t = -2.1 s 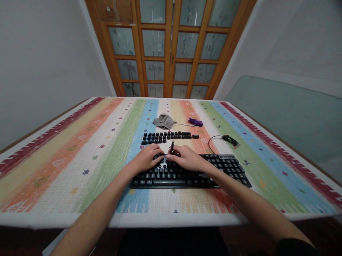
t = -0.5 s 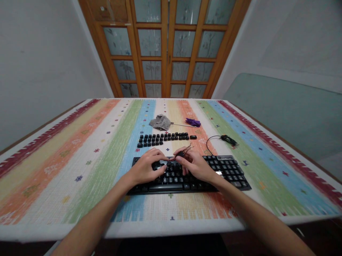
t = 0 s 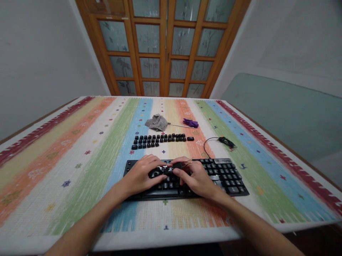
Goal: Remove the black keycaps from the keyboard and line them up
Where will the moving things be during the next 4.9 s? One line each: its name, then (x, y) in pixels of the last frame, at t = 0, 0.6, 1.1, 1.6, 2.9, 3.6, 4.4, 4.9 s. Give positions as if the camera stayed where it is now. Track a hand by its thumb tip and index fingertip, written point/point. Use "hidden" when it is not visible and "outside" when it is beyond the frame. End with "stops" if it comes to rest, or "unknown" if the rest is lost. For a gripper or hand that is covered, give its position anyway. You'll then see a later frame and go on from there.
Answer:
keycap puller: (179, 165) (181, 164) (181, 165) (180, 167) (186, 160) (185, 162) (184, 162) (181, 162)
black keycap: (165, 169) (164, 166) (164, 166) (163, 167) (162, 143) stops
left hand: (165, 176)/(168, 167) (165, 171)/(165, 161) (167, 172)/(167, 164) (164, 172)/(164, 167) (163, 145)/(163, 143) (161, 146)/(160, 144) (157, 146)/(158, 143) (158, 153)/(158, 153)
right hand: (173, 170)/(170, 167) (178, 168)/(174, 162) (176, 168)/(174, 163) (174, 171)/(172, 166) (180, 163)/(178, 162) (178, 166)/(177, 165) (178, 166)/(176, 166) (174, 167)/(175, 168)

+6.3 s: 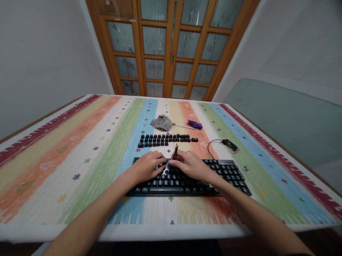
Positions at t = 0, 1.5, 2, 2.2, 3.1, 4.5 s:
keycap puller: (175, 153) (185, 169) (187, 165) (188, 164) (188, 165) (190, 157)
left hand: (165, 166)/(167, 165) (174, 169)/(175, 168) (173, 163)/(175, 161) (173, 164)/(175, 161) (175, 169)/(171, 161) (174, 166)/(174, 159)
right hand: (169, 160)/(172, 162) (181, 175)/(176, 166) (182, 170)/(178, 161) (182, 169)/(178, 160) (183, 170)/(177, 163) (186, 161)/(184, 156)

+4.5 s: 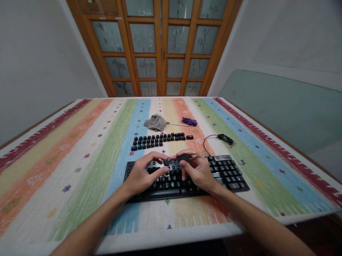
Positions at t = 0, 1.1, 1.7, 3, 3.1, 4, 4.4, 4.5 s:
keycap puller: (183, 158) (182, 162) (183, 163) (184, 162) (183, 163) (172, 166) (181, 166) (183, 168)
black keycap: (166, 163) (165, 143) stops
left hand: (167, 168)/(167, 161) (166, 146)/(166, 143) (165, 146)/(166, 145) (166, 167)/(165, 169) (166, 170)/(168, 170) stops
right hand: (179, 162)/(177, 157) (175, 168)/(172, 168) (175, 168)/(173, 166) (176, 171)/(175, 168) (175, 170)/(176, 169) (168, 174)/(169, 170) (175, 173)/(175, 170) (176, 175)/(175, 169)

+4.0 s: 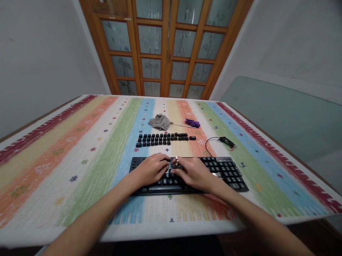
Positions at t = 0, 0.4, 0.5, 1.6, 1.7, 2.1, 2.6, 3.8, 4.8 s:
keycap puller: (176, 163) (185, 163) (187, 165) (184, 152) (186, 152) (188, 155) (188, 162) (190, 160) (195, 159)
black keycap: hidden hidden hidden (177, 167) (178, 165) (176, 160) (174, 163) (174, 160) (172, 148)
left hand: (168, 167)/(171, 168) (168, 167)/(171, 168) (168, 167)/(171, 168) (168, 167)/(171, 168) (169, 168)/(172, 167) (177, 170)/(179, 160) (176, 169)/(176, 160) (174, 162)/(175, 161) (173, 151)/(172, 151)
right hand: (172, 171)/(173, 167) (179, 170)/(179, 168) (180, 171)/(179, 166) (179, 153)/(180, 157) (181, 153)/(182, 156) (186, 157)/(182, 156) (187, 166)/(181, 163) (189, 164)/(183, 161) (194, 163)/(189, 158)

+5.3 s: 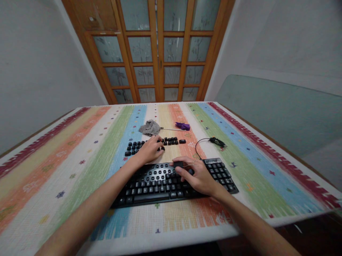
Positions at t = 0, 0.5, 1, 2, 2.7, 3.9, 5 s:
keycap puller: (178, 164) (178, 164) (178, 164) (182, 162) (176, 167) (165, 158) (167, 153)
left hand: (163, 150)/(163, 150) (161, 148)/(161, 149) (162, 148)/(161, 149) (159, 149)/(159, 148) (157, 174)/(161, 171) stops
right hand: (176, 169)/(172, 165) (175, 169)/(171, 164) (174, 169)/(171, 164) (177, 166)/(176, 168) (170, 174)/(170, 174) (161, 167)/(166, 168) (162, 164)/(168, 167)

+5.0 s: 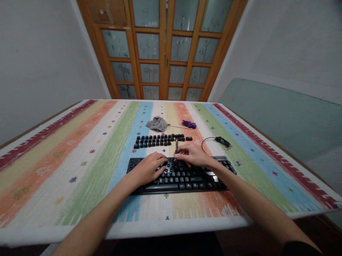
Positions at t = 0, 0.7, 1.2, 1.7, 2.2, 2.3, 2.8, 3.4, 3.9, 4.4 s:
keycap puller: (177, 147) (186, 157) (189, 158) (189, 157) (190, 155) (191, 154) (190, 154) (191, 154) stops
black keycap: (176, 161) (172, 163) (173, 161) (174, 158) (174, 156) (174, 150) (173, 151) (173, 142) stops
left hand: (166, 167)/(169, 164) (176, 168)/(174, 156) (176, 167)/(173, 157) (175, 161)/(176, 159) (175, 159)/(175, 155) (174, 152)/(175, 147) (175, 151)/(175, 153) (174, 144)/(174, 144) stops
right hand: (173, 156)/(177, 160) (185, 162)/(180, 158) (188, 164)/(183, 157) (187, 162)/(181, 156) (188, 160)/(184, 156) (189, 159)/(185, 155) (188, 160)/(184, 159) (188, 160)/(187, 162) (188, 161)/(189, 164) (189, 159)/(187, 156)

